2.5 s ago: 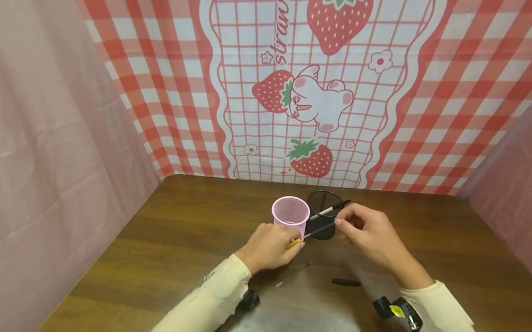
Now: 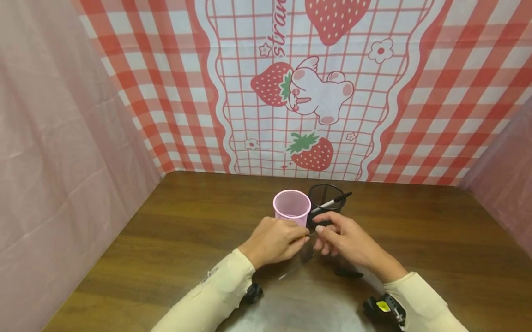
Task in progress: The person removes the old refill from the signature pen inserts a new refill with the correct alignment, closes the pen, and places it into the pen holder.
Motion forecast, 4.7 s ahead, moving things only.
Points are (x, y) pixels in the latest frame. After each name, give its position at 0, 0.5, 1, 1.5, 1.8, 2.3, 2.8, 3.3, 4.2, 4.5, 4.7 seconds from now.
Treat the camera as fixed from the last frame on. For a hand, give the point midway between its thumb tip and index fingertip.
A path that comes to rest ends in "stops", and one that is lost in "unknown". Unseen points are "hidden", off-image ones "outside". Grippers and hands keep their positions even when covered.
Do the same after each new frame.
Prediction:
black pen grip tip: (349, 273) (349, 273) (339, 273) (337, 271) (334, 264) (333, 250) (334, 240) (332, 235) (334, 238) (329, 238) (326, 238)
right hand: (320, 225) (332, 238) (341, 263) (348, 271) (343, 265) (340, 252) (340, 242) (336, 238) (333, 238) (328, 237) (326, 236)

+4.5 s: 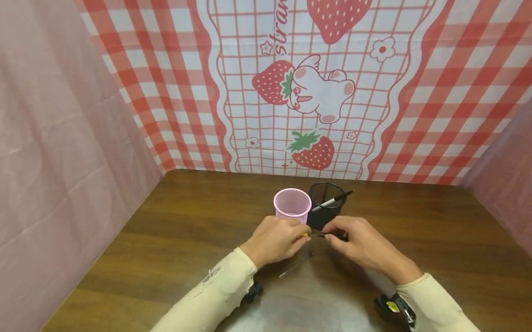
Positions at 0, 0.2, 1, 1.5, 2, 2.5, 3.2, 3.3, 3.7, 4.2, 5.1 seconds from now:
black pen grip tip: (329, 236) (327, 236) (320, 237) (319, 237) (321, 237) (319, 229) stops

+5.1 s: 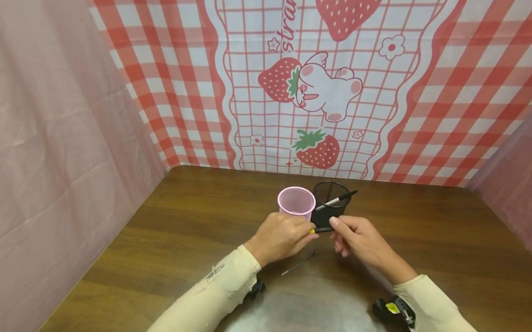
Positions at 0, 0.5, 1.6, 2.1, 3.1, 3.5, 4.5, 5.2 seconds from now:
right hand: (337, 229) (333, 227) (333, 234) (328, 229) (333, 237) (328, 234) (334, 240) (336, 226)

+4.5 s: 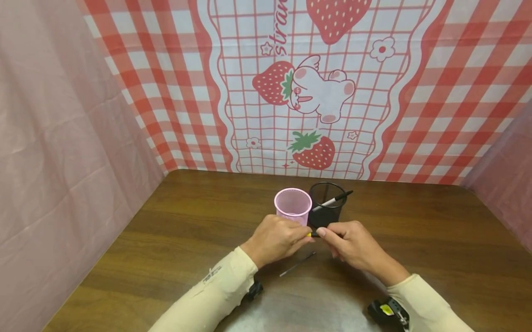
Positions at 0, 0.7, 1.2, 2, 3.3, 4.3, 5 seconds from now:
yellow pen barrel: (308, 234) (310, 232) (317, 227) (336, 202) (332, 201) (327, 206) (324, 207)
black pen grip tip: (317, 234) (323, 227) (336, 218) (364, 200) (353, 196) (340, 200) (341, 199)
right hand: (329, 239) (331, 226) (343, 215) (371, 200) (359, 192) (345, 193) (352, 190)

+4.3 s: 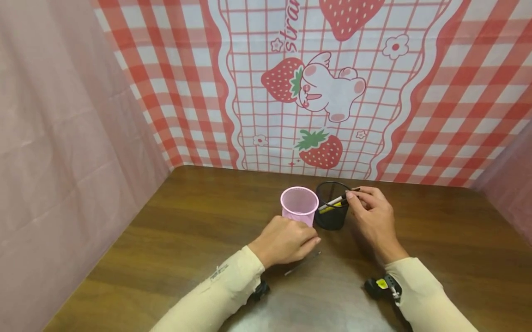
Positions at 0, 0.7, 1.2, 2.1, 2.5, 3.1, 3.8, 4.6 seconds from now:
white pen with black grip: (336, 200) (343, 199) (347, 197) (352, 189) (354, 190) (360, 194) (330, 216) (322, 221)
right hand: (353, 193) (361, 191) (367, 188) (376, 181) (377, 181) (384, 183) (350, 202) (345, 204)

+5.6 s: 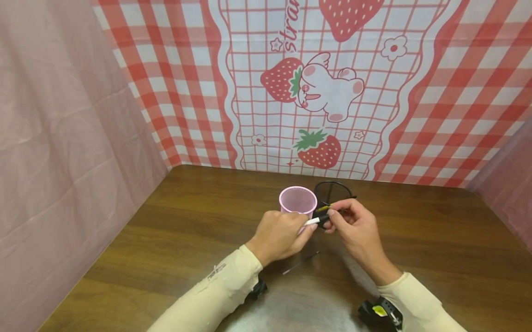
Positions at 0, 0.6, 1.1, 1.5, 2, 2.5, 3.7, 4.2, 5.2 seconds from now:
white pen with black grip: (316, 220) (316, 223) (318, 226) (319, 226) (320, 227) (320, 230) (319, 228) (319, 227) (321, 231)
right hand: (334, 210) (326, 220) (330, 229) (327, 227) (331, 232) (325, 223) (326, 231) stops

